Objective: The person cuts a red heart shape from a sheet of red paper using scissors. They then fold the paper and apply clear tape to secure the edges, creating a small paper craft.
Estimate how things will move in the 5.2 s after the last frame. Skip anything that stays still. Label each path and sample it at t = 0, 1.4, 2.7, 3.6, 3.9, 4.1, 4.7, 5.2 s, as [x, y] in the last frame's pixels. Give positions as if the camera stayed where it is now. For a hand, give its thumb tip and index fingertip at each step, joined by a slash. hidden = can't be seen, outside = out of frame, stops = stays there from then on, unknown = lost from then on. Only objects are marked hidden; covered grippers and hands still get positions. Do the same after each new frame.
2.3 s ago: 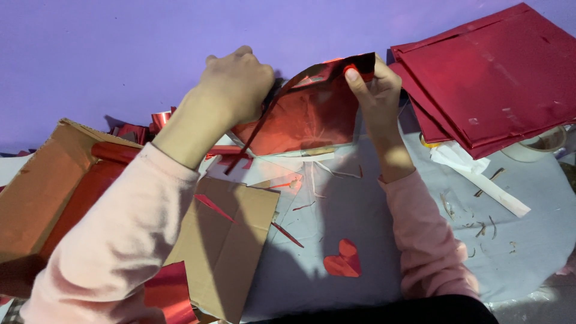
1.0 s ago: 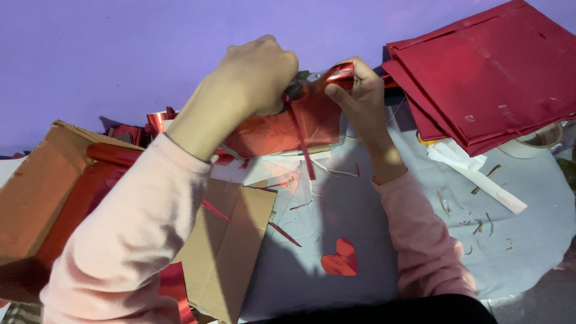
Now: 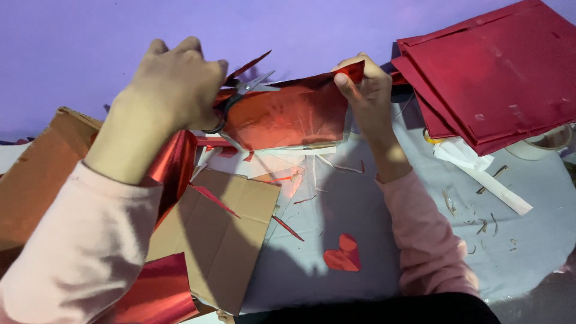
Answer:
scissors with pink and black handles: [241, 90] [233, 88] [264, 86] [282, 82] [287, 82] [292, 83] [303, 81] [312, 80]
left hand: [207, 120]/[207, 87] [201, 81]/[202, 80] [229, 96]/[239, 84] [252, 87]/[258, 84] [254, 84]/[261, 81] [259, 87]/[266, 85] [271, 81]/[276, 80] [282, 83]/[289, 81]
right hand: [333, 77]/[334, 77] [340, 73]/[341, 71] [336, 73]/[332, 75] [329, 78]/[336, 61] [326, 82]/[336, 52] [324, 85]/[337, 49] [321, 87]/[332, 52] [321, 91]/[332, 51]

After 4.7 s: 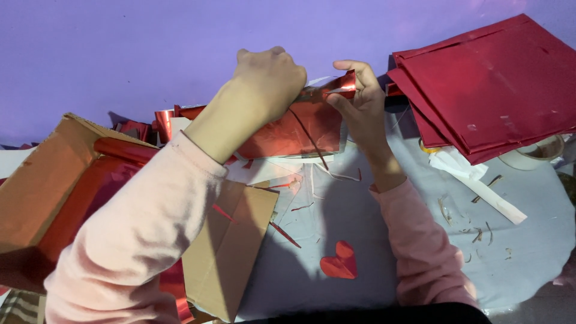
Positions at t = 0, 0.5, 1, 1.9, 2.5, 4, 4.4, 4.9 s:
scissors with pink and black handles: [311, 92] [319, 91] [199, 48] [144, 182] stops
square red and silver foil-covered card: [292, 129] [292, 133] [271, 128] [277, 127] [277, 118] [274, 123] [274, 123] [280, 122]
thin red foil strip: [309, 135] [309, 135] [234, 45] [205, 155] [193, 198] stops
long red foil sheet with white back: [175, 172] [175, 172] [175, 172] [196, 212] [199, 229] stops
left hand: [277, 92]/[283, 91] [288, 93]/[295, 92] [183, 84]/[170, 30] [118, 160]/[114, 140] [151, 103]/[153, 95] [192, 94]/[192, 93] [190, 101]/[193, 99] [201, 103]/[206, 103]
right hand: [326, 99]/[337, 66] [326, 102]/[337, 65] [326, 96]/[329, 92] [339, 90]/[347, 94] [348, 82]/[354, 84] [350, 82]/[356, 86] [352, 82]/[358, 86] [357, 77]/[357, 82]

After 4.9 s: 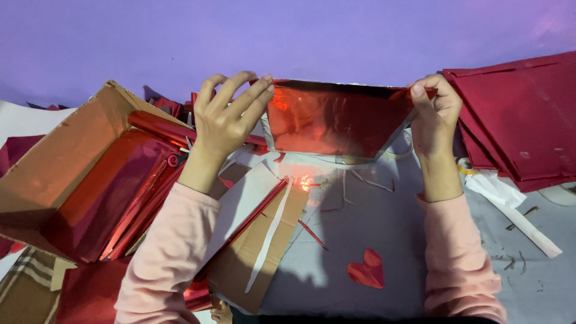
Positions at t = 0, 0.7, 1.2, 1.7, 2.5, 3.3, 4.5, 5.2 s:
left hand: [267, 90]/[269, 90] [259, 90]/[266, 73] [250, 93]/[262, 88] [274, 88]/[264, 85] [404, 79]/[395, 86] [354, 83]/[357, 81] [333, 75]/[334, 72] [334, 87]/[331, 83]
right hand: [418, 85]/[416, 90] [403, 94]/[403, 97] [396, 103]/[396, 100] [449, 83]/[474, 45] [405, 99]/[447, 57] [388, 99]/[388, 88] stops

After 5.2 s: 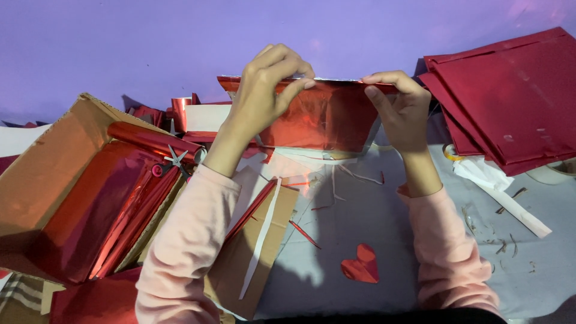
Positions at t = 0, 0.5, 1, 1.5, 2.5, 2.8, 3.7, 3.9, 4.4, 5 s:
square red and silver foil-covered card: [315, 115] [317, 114] [325, 109] [325, 140] [291, 150] [294, 156] [308, 167] stops
red foil heart: [361, 265] [361, 265] [361, 265] [361, 265] [361, 265] [361, 265] [343, 225] [343, 166] [328, 133] [340, 130]
left hand: [312, 81]/[309, 78] [309, 82]/[305, 81] [306, 72]/[304, 47] [263, 141]/[262, 123] [282, 190]/[293, 178] [297, 195]/[311, 188] [314, 229]/[322, 211] [321, 204]/[321, 184] [325, 139]/[320, 130] [333, 138]/[335, 132]
right hand: [366, 90]/[367, 81] [365, 90]/[367, 81] [379, 83]/[385, 73] [392, 86]/[391, 80] [368, 145]/[362, 133] [373, 143]/[368, 128] [338, 243]/[334, 223] [331, 160]/[340, 142] [358, 117]/[361, 116] [345, 142]/[344, 132]

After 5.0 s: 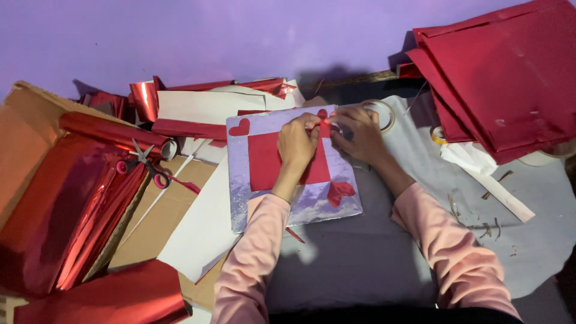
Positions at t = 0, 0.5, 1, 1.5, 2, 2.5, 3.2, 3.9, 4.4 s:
red foil heart: [324, 124] [322, 121] [317, 125] [301, 131] [306, 131] stops
roll of clear tape: [380, 116] [380, 116] [380, 116] [380, 116] [371, 115] [338, 123] [322, 112] [325, 107] [333, 111]
left hand: [317, 130]/[318, 124] [318, 130]/[317, 124] [318, 135]/[314, 124] [242, 107]/[226, 97] [171, 131]/[133, 118] [324, 112]/[312, 74] [296, 97]/[301, 90] [300, 104]/[298, 106] [315, 107]/[311, 116]
right hand: [330, 135]/[329, 123] [332, 134]/[329, 121] [334, 133]/[329, 118] [327, 132]/[325, 107] [380, 113]/[384, 102] [350, 104]/[352, 95] [343, 130]/[348, 100] [337, 134]/[346, 84] [342, 142]/[349, 89]

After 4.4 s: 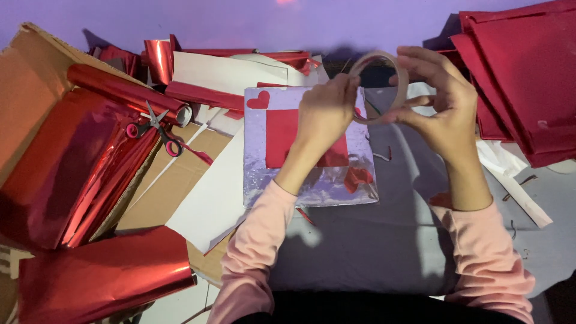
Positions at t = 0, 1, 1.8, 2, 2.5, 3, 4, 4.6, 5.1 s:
square red and silver foil-covered card: [310, 146] [310, 146] [315, 146] [335, 149] [357, 158] [357, 160] [349, 195] stops
roll of clear tape: [376, 87] [325, 108] [233, 109] [203, 152] [52, 187] [79, 164] [272, 148] [212, 165] [213, 150]
square red foil sheet with white back: hidden hidden hidden hidden [82, 128] [70, 93] [354, 117] [361, 123] [362, 132]
red foil heart: hidden hidden hidden hidden [225, 133] [225, 133] [225, 133] [229, 127] [231, 116]
left hand: [354, 81]/[345, 92] [317, 93]/[330, 84] [234, 83]/[232, 87] [241, 112]/[226, 103] [99, 149]/[40, 152] [76, 117]/[55, 131] [298, 124]/[282, 124] [232, 136]/[215, 118] [232, 126]/[226, 119]
right hand: [381, 123]/[400, 63] [353, 122]/[360, 114] [351, 147]/[349, 112] [375, 148]/[370, 104] [388, 145]/[398, 105] [391, 110]/[393, 100] [388, 106]/[388, 81] [386, 129]/[392, 93] [375, 130]/[384, 104]

